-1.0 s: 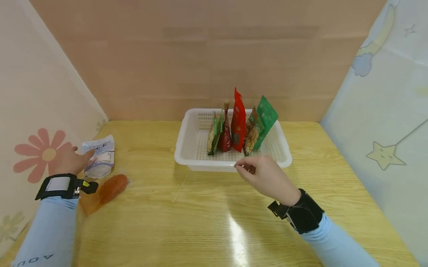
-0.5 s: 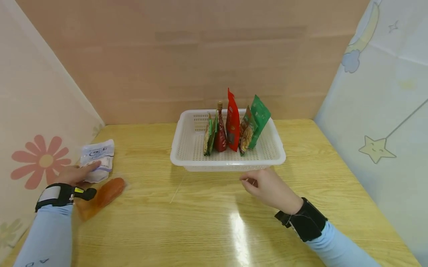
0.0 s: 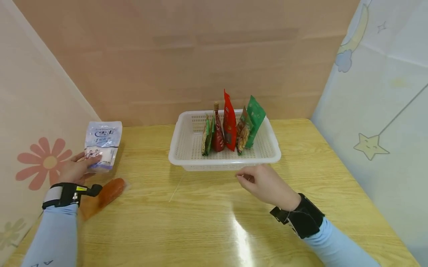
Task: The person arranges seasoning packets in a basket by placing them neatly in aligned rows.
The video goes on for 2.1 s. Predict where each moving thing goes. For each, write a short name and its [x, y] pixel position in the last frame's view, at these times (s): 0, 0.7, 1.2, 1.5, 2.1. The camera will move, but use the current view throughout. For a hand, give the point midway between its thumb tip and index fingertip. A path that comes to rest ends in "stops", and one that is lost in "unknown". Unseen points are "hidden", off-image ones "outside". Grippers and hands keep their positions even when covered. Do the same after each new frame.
white and blue salt pouch: hidden [153, 126] [198, 139] [211, 144] [217, 140]
right hand: [240, 180] [230, 159] [215, 152] [218, 152] [229, 139]

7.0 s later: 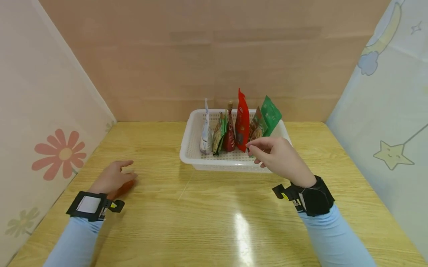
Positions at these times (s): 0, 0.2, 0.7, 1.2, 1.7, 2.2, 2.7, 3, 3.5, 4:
clear packet of orange-red spice powder: [122, 190] [122, 190] [120, 187] [144, 165] [175, 150] [209, 142] [218, 144] [224, 144] [232, 149] [232, 150]

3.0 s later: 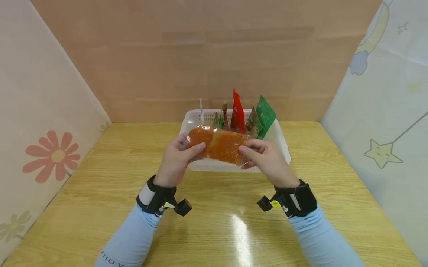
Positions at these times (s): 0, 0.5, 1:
clear packet of orange-red spice powder: [218, 145] [226, 150] [226, 151]
left hand: [205, 139] [216, 152] [213, 150]
right hand: [243, 151] [252, 143] [247, 145]

